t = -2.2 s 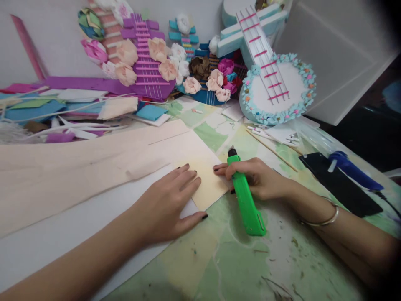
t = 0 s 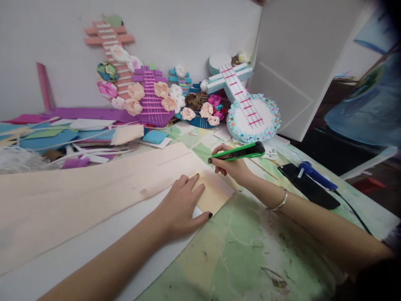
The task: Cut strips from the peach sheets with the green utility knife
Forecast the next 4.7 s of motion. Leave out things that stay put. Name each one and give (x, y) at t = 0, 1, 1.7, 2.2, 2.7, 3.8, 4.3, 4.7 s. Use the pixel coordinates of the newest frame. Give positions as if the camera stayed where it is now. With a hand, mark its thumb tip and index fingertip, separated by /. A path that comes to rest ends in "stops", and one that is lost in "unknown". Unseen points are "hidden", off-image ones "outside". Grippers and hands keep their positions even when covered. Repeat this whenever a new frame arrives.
green utility knife: (240, 152) (229, 174) (227, 172) (225, 173) (226, 174) (220, 189) (218, 191) (216, 192)
left hand: (208, 213)/(205, 193) (211, 216)/(206, 188) (211, 215)/(206, 186) (213, 217)/(205, 183) (214, 218)/(206, 182) (186, 192)/(189, 179) (177, 189)/(188, 180) (178, 188)/(189, 184)
right hand: (211, 161)/(213, 156) (207, 165)/(203, 158) (206, 164)/(203, 159) (205, 167)/(202, 161) (205, 167)/(202, 161) (200, 188)/(197, 172) stops

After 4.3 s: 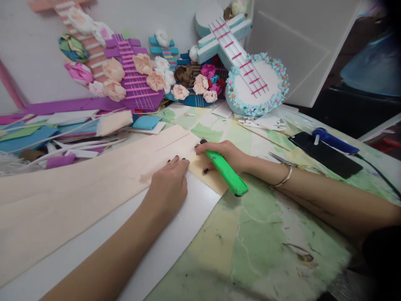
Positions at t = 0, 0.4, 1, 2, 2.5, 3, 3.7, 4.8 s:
green utility knife: (226, 171) (224, 172) (231, 165) (229, 169) (234, 159) (235, 158) (235, 158) (233, 162)
left hand: (179, 174)/(191, 163) (180, 173)/(192, 167) (180, 173)/(188, 165) (173, 169)/(180, 162) (191, 169)/(185, 164) (194, 173)/(186, 164) (193, 173)/(185, 161) (194, 174)/(188, 163)
right hand: (203, 171)/(198, 155) (203, 170)/(197, 156) (209, 170)/(200, 153) (209, 171)/(200, 155) (210, 159)/(203, 148) (211, 156)/(205, 148) (210, 157)/(205, 147) (208, 164)/(202, 150)

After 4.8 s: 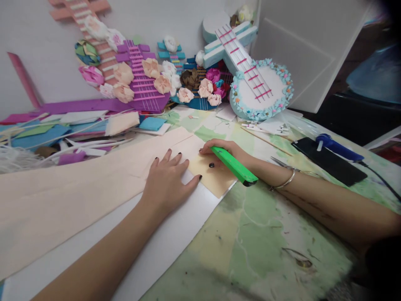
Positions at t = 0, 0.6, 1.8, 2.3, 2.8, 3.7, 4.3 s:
green utility knife: (234, 166) (234, 166) (236, 163) (233, 165) (227, 170) stops

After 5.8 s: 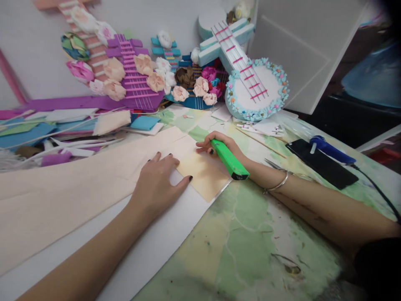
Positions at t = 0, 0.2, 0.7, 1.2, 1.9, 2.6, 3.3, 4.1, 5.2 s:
green utility knife: (229, 160) (232, 161) (227, 169) (229, 166) (227, 166) (228, 167) (244, 132) (234, 140) (231, 145)
left hand: (187, 175)/(179, 165) (187, 175)/(177, 165) (187, 176)/(178, 168) (187, 175)/(178, 170) (186, 175)/(178, 169) (187, 175)/(178, 168) (194, 179)/(200, 172) (212, 188)/(205, 167) (213, 197)/(204, 163)
right hand: (206, 150)/(207, 146) (206, 153)/(206, 147) (204, 160)/(204, 152) (205, 159)/(205, 151) (204, 159)/(205, 151) (205, 157)/(205, 151) (220, 127)/(208, 130) (209, 146)/(203, 144) (204, 145)/(201, 142)

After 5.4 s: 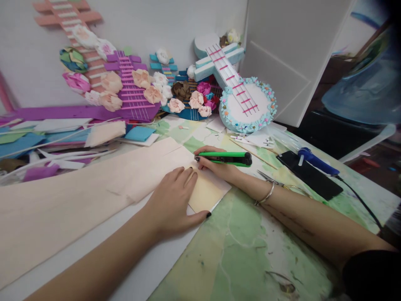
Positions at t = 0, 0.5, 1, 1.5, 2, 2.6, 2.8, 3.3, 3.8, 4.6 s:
left hand: (207, 211)/(199, 176) (207, 212)/(202, 177) (207, 212)/(200, 178) (227, 252)/(218, 250) (189, 187)/(199, 180) (198, 199)/(195, 180) (198, 198)/(195, 180) (199, 201)/(196, 183) (200, 202)/(196, 183) (200, 201)/(196, 167)

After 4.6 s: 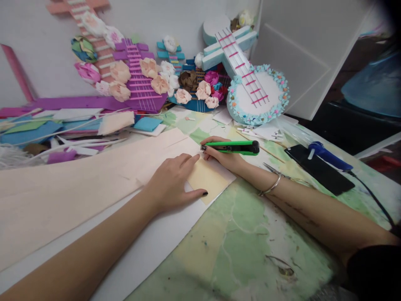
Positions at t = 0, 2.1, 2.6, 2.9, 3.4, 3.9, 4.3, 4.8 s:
left hand: (205, 188)/(202, 157) (270, 297)/(306, 300) unknown
right hand: (203, 147)/(201, 145) (204, 148)/(201, 146) (204, 147)/(201, 145) (206, 144)/(204, 139) (212, 140)/(210, 133) (210, 139)/(210, 134) (211, 141)/(211, 138) (206, 149)/(204, 147)

